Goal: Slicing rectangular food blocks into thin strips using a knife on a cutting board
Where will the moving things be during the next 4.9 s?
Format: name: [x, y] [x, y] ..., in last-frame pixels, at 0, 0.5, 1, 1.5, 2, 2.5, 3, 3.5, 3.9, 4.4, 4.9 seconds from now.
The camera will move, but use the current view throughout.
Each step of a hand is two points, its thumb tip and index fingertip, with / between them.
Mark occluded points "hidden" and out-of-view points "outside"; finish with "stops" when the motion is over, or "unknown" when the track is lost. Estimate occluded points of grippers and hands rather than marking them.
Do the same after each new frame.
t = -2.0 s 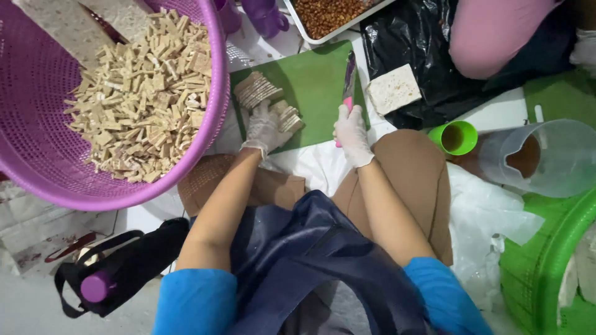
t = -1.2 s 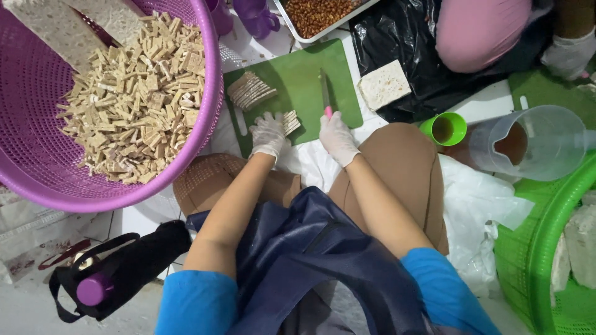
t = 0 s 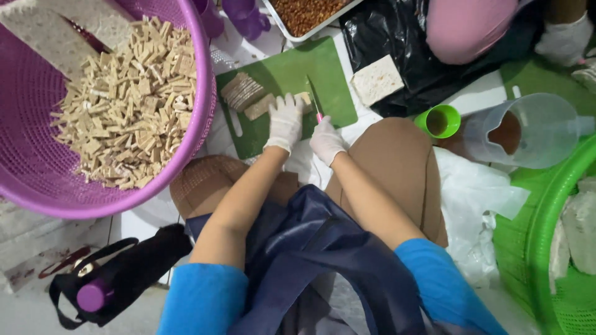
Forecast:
knife with pink handle: [316, 107] [323, 108] [323, 112] [324, 111] [322, 115] [319, 117] [322, 112] [318, 118] [319, 121] [316, 121] [321, 111]
stack of tempeh slices: [296, 103] [301, 94] [302, 95] [301, 94] [299, 96] [297, 97] [292, 95] stops
left hand: [298, 114]/[296, 98] [300, 107]/[302, 90] [310, 88]/[304, 91] [309, 88]/[304, 90] [308, 89]/[304, 90] [304, 90]/[297, 92] [302, 89]/[297, 93] [301, 89]/[296, 94] [301, 89]/[291, 81] [298, 89]/[290, 90] [296, 86]/[285, 83]
right hand: [320, 136]/[331, 120] [325, 134]/[333, 121] [325, 129]/[334, 122] [323, 128]/[332, 125] [324, 130]/[331, 127] [322, 131]/[331, 124] [323, 130]/[330, 129] [320, 135]/[333, 126] [322, 140]/[333, 132] [317, 138]/[326, 135] [318, 127]/[325, 131]

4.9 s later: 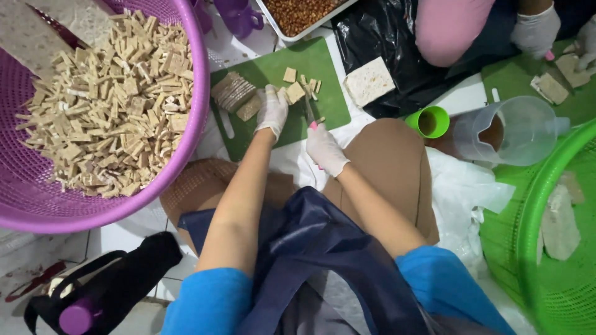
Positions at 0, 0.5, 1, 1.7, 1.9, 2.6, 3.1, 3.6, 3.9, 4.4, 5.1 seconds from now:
knife with pink handle: [311, 115] [308, 114] [306, 115] [299, 121] [298, 125] [299, 124] [298, 124] stops
left hand: [284, 89]/[272, 87] [275, 93]/[266, 90] [271, 91]/[264, 90] [282, 97]/[270, 93] [282, 95]/[273, 94] [275, 99]/[271, 98] stops
right hand: [308, 131]/[315, 135] [306, 131]/[323, 122] [306, 131]/[319, 126] [298, 138]/[307, 138] [301, 147]/[310, 136] [301, 140]/[315, 130] [300, 142]/[312, 138] [298, 139]/[308, 140] [300, 145]/[309, 144] [298, 139]/[308, 139] [299, 143]/[310, 138]

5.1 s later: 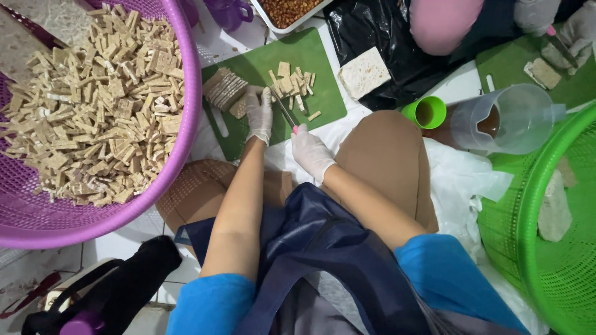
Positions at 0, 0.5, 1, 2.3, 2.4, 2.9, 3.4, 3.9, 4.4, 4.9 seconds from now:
stack of tempeh slices: [224, 88] [224, 88] [224, 88] [221, 87] [221, 88] [238, 101] [247, 104] [249, 106] [249, 105] [244, 109]
left hand: [268, 87]/[264, 88] [264, 83]/[263, 86] [270, 82]/[265, 86] [248, 116]/[230, 89] [248, 115]/[232, 88] [247, 115]/[237, 91] [249, 116]/[245, 98] [256, 117]/[243, 102] [261, 111]/[250, 95] [218, 96]/[213, 68]
right hand: [293, 135]/[304, 129] [293, 135]/[304, 127] [297, 128]/[305, 131] [292, 130]/[300, 127] [291, 131]/[301, 126] [288, 128]/[296, 128] [288, 136]/[295, 136] [285, 135]/[292, 137] [285, 135]/[294, 135] [281, 133]/[288, 131]

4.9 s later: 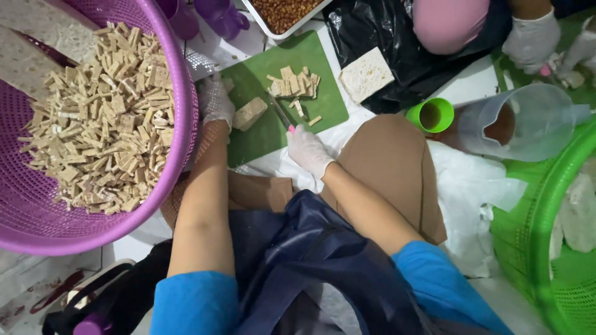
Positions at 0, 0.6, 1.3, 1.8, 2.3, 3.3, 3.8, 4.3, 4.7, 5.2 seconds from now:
left hand: [224, 103]/[217, 75] [258, 112]/[249, 98] [252, 124]/[245, 101] [258, 118]/[247, 96] [260, 100]/[250, 104] [258, 101]/[248, 101] [259, 98]/[253, 102] [257, 98]/[252, 102] [255, 95]/[250, 100] [252, 98]/[245, 98]

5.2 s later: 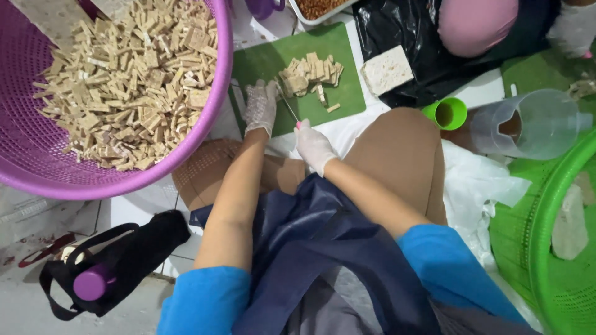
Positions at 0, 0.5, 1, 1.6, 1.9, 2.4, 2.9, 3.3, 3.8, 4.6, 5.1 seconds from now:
knife with pink handle: [293, 114] [294, 113] [294, 113] [291, 116] [290, 116] [286, 119] stops
stack of tempeh slices: [266, 93] [266, 94] [265, 94] [262, 94] [260, 94] [258, 94] [255, 96] [253, 96] stops
left hand: [274, 84]/[265, 84] [273, 83]/[265, 82] [273, 84]/[267, 87] [269, 84]/[266, 89] [260, 83]/[259, 87] [264, 85]/[251, 83] [259, 84]/[247, 86] [256, 86]/[254, 91] [257, 89]/[259, 94] stops
right hand: [295, 130]/[306, 124] [294, 131]/[305, 126] [293, 130]/[305, 126] [292, 131]/[304, 125] [289, 130]/[299, 129] [290, 133]/[297, 132] [286, 133]/[298, 130] [288, 135]/[295, 135] [285, 134]/[298, 126] [285, 133]/[295, 132] [283, 134]/[295, 130]

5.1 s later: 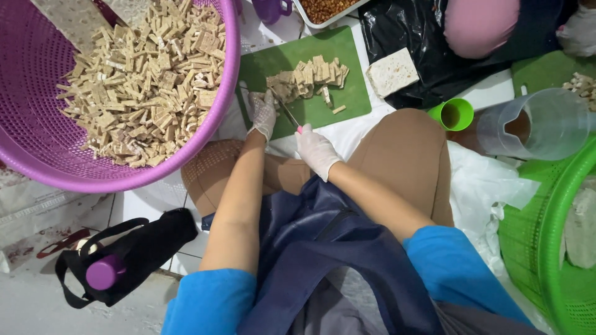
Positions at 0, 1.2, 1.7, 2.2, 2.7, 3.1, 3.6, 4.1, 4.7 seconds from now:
knife with pink handle: [293, 119] [316, 119] [372, 72] [388, 66] [439, 45] [594, 47] [447, 20] [455, 40] [488, 49]
green cutting board: [304, 84] [304, 84] [308, 85] [310, 90] [336, 91] [393, 67] outside outside [332, 129]
pile of cut tempeh strips: [309, 78] [309, 78] [309, 78] [327, 86] [357, 89] [409, 92] outside hidden hidden
left hand: [269, 90]/[267, 96] [254, 85]/[242, 91] [261, 113]/[244, 107] [258, 109]/[258, 110] [290, 141]/[281, 129] [291, 147]/[286, 117] [19, 167]/outside outside/[30, 244] [282, 172]/[267, 149]
right hand: [294, 133]/[305, 130] [321, 137]/[327, 145] [371, 101]/[376, 89] [381, 95]/[387, 85] [422, 85]/[429, 76] [556, 64]/[575, 47] [410, 67]/[406, 50] [425, 77]/[432, 70] [462, 70]/[472, 61]

